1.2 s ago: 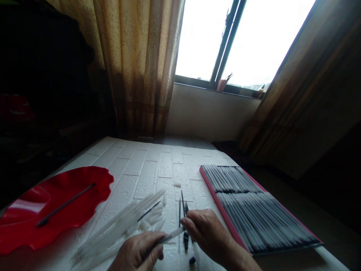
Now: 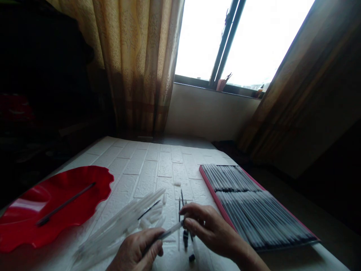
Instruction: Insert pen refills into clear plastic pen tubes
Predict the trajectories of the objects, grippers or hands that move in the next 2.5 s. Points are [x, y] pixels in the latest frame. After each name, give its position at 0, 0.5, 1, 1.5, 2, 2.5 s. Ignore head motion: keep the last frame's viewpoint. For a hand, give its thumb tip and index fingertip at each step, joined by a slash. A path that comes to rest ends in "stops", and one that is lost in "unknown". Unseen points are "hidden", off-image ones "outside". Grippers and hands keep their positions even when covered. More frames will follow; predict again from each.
left hand: [160, 242]/[169, 237] [160, 242]/[168, 244] [161, 242]/[166, 248] [160, 241]/[164, 251] stops
right hand: [185, 222]/[180, 222] [186, 223]/[183, 225] [183, 219]/[193, 234] [185, 219]/[181, 222] [185, 221]/[187, 229] [186, 223]/[186, 227]

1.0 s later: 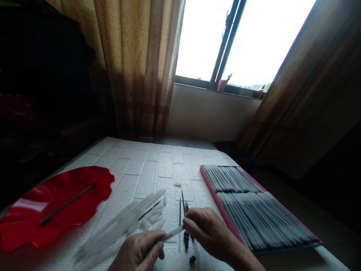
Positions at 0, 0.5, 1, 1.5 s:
right hand: [183, 219]/[194, 235] [185, 220]/[182, 223] [186, 221]/[188, 230] [187, 223]/[186, 228]

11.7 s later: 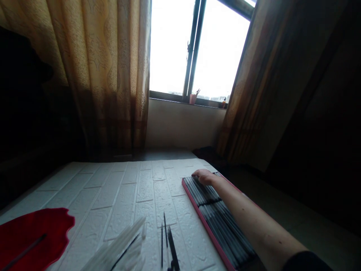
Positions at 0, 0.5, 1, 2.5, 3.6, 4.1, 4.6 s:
right hand: [191, 178]/[191, 175] [204, 185]/[204, 182] [208, 188]/[207, 184] [179, 237]/[168, 233] [186, 235]/[176, 231] [185, 242]/[176, 240] [177, 253]/[172, 243]

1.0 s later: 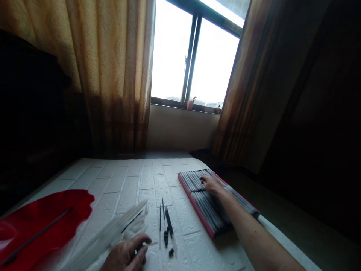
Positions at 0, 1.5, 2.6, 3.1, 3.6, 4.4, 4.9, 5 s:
clear plastic pen tube: hidden hidden [143, 259] [141, 250] [143, 253] stops
left hand: [145, 245]/[151, 245] [93, 270]/outside [136, 265]/[143, 258] [135, 260]/[142, 250] [135, 263]/[143, 253] [136, 260]/[144, 253] stops
right hand: [199, 179]/[199, 176] [173, 206]/[166, 205] [179, 209]/[171, 207] [178, 212]/[172, 211] [173, 223]/[169, 217] [179, 222]/[173, 212] stops

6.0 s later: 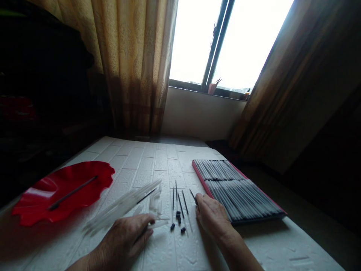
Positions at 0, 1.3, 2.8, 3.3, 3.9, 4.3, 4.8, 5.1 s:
black pen refill: [195, 200] [177, 208] hidden hidden hidden hidden hidden hidden
small black pen end cap: [173, 227] [173, 227] [172, 216] [172, 217] [170, 219] stops
left hand: [149, 230]/[155, 225] [147, 224]/[152, 217] [150, 225]/[154, 223] [150, 226]/[153, 224] stops
right hand: [201, 209]/[197, 206] [189, 194]/[182, 203] [174, 219]/[171, 219] [174, 220]/[171, 221] [170, 223]/[168, 224] [169, 221]/[169, 225] [171, 221]/[169, 221] [173, 222]/[172, 226]

